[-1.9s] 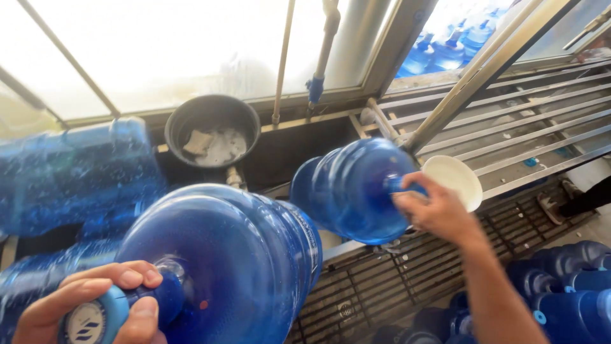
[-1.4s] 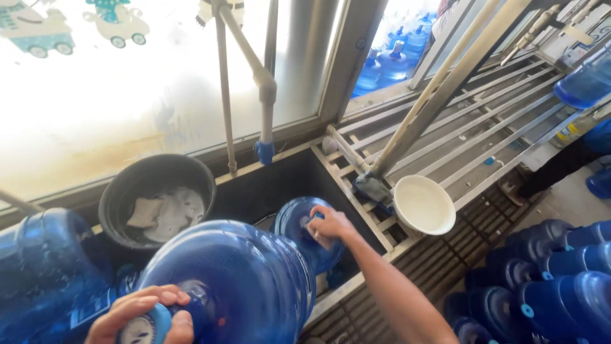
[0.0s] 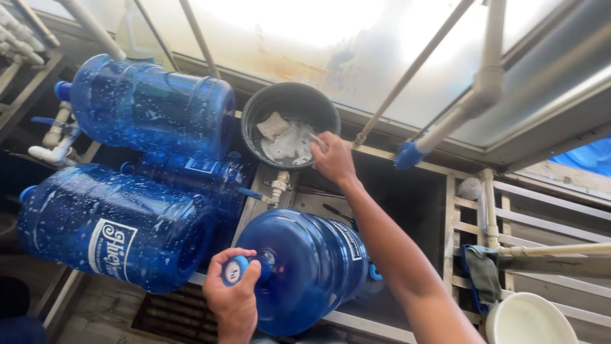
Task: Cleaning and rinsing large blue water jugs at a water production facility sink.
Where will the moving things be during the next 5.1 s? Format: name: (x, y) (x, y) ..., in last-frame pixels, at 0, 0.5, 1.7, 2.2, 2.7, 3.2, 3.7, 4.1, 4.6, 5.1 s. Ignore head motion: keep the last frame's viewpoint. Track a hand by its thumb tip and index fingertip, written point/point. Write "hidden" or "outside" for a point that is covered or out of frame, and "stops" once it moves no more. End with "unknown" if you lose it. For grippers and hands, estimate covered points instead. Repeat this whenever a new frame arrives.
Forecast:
blue water jug with white-labelled cap: (301, 268) (282, 259) (304, 281) (306, 285) (310, 299) (321, 319) (276, 300) (300, 323) (265, 291) (292, 327)
pinkish-brown scouring pad: (316, 145) (294, 128) (312, 219) hidden hidden hidden hidden hidden hidden hidden
left hand: (257, 262)/(245, 255) (237, 274)/(228, 265) (237, 291)/(218, 282) (232, 290)/(210, 288) (243, 317)/(217, 302) (304, 280)/(278, 273) (181, 318)/(160, 310) (251, 314)/(226, 302) (160, 313)/(145, 301) (257, 310)/(230, 302)
right hand: (313, 145)/(315, 147) (291, 130)/(303, 125) (317, 217)/(320, 225) (346, 258)/(343, 242) (345, 231)/(347, 219) (303, 268)/(303, 236) (344, 268)/(350, 247) (252, 283)/(247, 265) (335, 266)/(340, 245) (256, 261)/(248, 240)

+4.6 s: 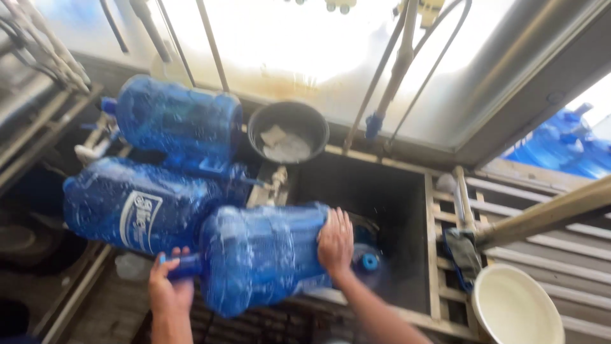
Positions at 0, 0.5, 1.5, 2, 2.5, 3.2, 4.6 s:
blue water jug with white-labelled cap: (265, 256) (289, 248) (285, 250) (275, 248) (272, 249) (284, 244) (291, 226)
left hand: (177, 265)/(164, 257) (260, 234)/(240, 224) (255, 232)/(234, 222) (196, 240)/(182, 240) (228, 261)/(208, 244) (258, 234)/(239, 220) (223, 231)/(206, 208)
right hand: (326, 231)/(329, 214) (259, 206)/(253, 196) (257, 216)/(254, 201) (330, 235)/(341, 221) (268, 205)/(258, 194) (270, 228)/(264, 210) (371, 219)/(366, 225)

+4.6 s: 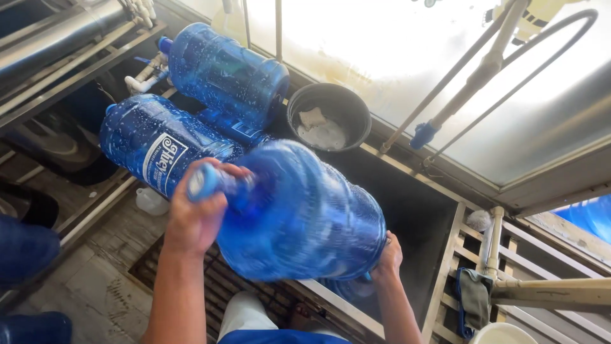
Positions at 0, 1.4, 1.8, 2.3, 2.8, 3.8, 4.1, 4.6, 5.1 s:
blue water jug with white-labelled cap: (301, 215) (158, 56) (161, 60) stops
blue water jug with white logo: (351, 285) (351, 285) (351, 285) (363, 274) (367, 255) (303, 191) (295, 186) (312, 192) (305, 227)
pinkish-brown scouring pad: hidden (279, 174) (368, 286) (399, 316) (414, 306) (330, 131) (308, 138) hidden hidden
plain blue jug cap: (369, 273) (369, 273) (369, 273) (372, 259) (377, 242) (255, 177) (258, 180) (261, 185) (226, 200)
left hand: (227, 203)/(217, 174) (121, 66)/(108, 42) (335, 209)/(340, 207) (373, 290)/(380, 275) (375, 252)/(374, 239) (256, 184)/(264, 179) (247, 186)/(263, 184) (273, 192)/(272, 182) (248, 190)/(227, 193)
right hand: (385, 233)/(379, 237) (278, 174)/(271, 175) (366, 273)/(365, 280) (401, 304)/(397, 308) (415, 293)/(412, 300) (323, 129)/(330, 131) (308, 138)/(315, 141) (310, 140)/(310, 144) (335, 227)/(339, 208)

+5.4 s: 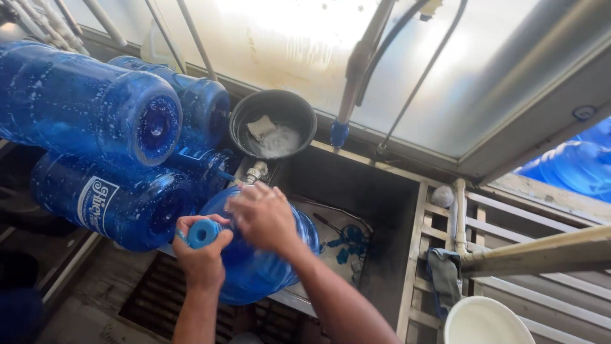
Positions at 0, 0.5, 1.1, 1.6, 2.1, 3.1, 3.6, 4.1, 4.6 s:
blue water jug with white logo: (260, 247) (241, 246) (228, 252) (230, 252) (223, 251) (219, 248) (205, 254) (222, 244) (222, 254)
plain blue jug cap: (202, 234) (128, 240) (117, 241) (161, 235) (98, 245) (92, 239) (111, 250) (103, 233) (86, 254)
left hand: (230, 232)/(206, 225) (156, 229)/(133, 236) (145, 240)/(130, 229) (189, 239)/(166, 225) (127, 232)/(107, 234) (124, 226)/(104, 227) (139, 259)/(127, 238) (134, 227)/(114, 221) (110, 238)/(103, 240)
right hand: (236, 213)/(229, 198) (283, 253)/(298, 236) (292, 229)/(296, 211) (202, 222)/(198, 201) (277, 255)/(295, 239) (247, 248)/(264, 228) (247, 199)/(239, 186) (197, 229)/(204, 202) (312, 254)/(307, 247)

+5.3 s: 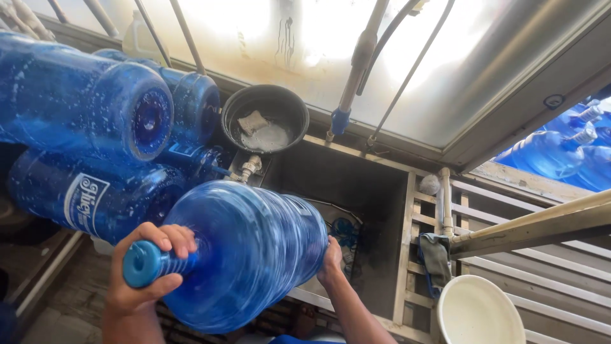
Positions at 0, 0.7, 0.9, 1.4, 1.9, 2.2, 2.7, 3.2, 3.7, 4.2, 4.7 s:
blue water jug with white logo: (250, 253) (255, 230) (255, 214) (300, 219) (294, 238) (281, 230) (278, 211) (288, 216) (279, 228) stops
pinkish-brown scouring pad: hidden (300, 151) (264, 129) stops
small black-handled knife: hidden hidden hidden (219, 231) (219, 231) (209, 234) (253, 187) (328, 158) (323, 155) (318, 165) (314, 159)
plain blue jug cap: (141, 264) (188, 226) (204, 197) (299, 207) (291, 230) (288, 240) (288, 199) (313, 133) (313, 146) stops
left hand: (177, 267)/(167, 243) (219, 230)/(202, 217) (234, 208)/(219, 192) (312, 220)/(312, 206) (302, 243)/(297, 231) (279, 230)/(275, 219) (288, 187)/(284, 178) (323, 131)/(325, 136) (320, 138)/(325, 142) stops
right hand: (327, 236)/(327, 246) (319, 136)/(304, 142) (324, 136)/(312, 139) (378, 241)/(375, 242) (267, 212)/(265, 211) (215, 239)/(215, 231) (258, 191)/(259, 191) (326, 158)/(329, 163) (320, 152)/(319, 160) (313, 166)/(317, 172) (310, 164)/(315, 165)

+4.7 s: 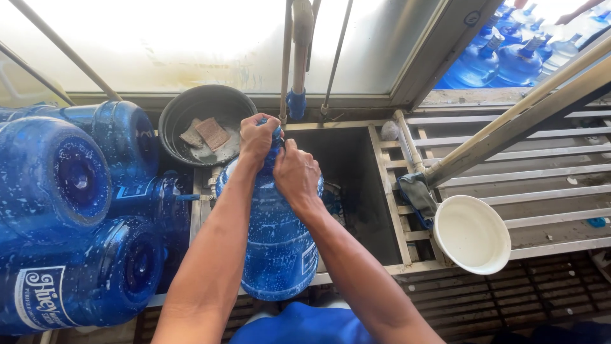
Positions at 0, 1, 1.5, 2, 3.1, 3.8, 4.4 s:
blue water jug with white logo: (274, 229) (283, 221) (289, 229) (282, 232) (322, 202) (301, 202) (287, 207)
small black-handled knife: (284, 144) (298, 135) (328, 148) hidden hidden (406, 212) hidden
plain blue jug cap: (273, 128) (275, 132) (284, 148) (285, 169) (437, 204) (488, 224) (488, 224)
left hand: (278, 123)/(282, 125) (300, 145)/(289, 116) (308, 170)/(301, 142) (313, 190)/(286, 161) (327, 145)/(315, 123) (299, 144)/(287, 136) (291, 139)/(274, 130)
right hand: (281, 151)/(285, 150) (283, 136)/(280, 130) (326, 145)/(333, 152) (283, 158)/(315, 182) (420, 207)/(425, 224) (396, 220)/(410, 207) (276, 103)/(281, 100)

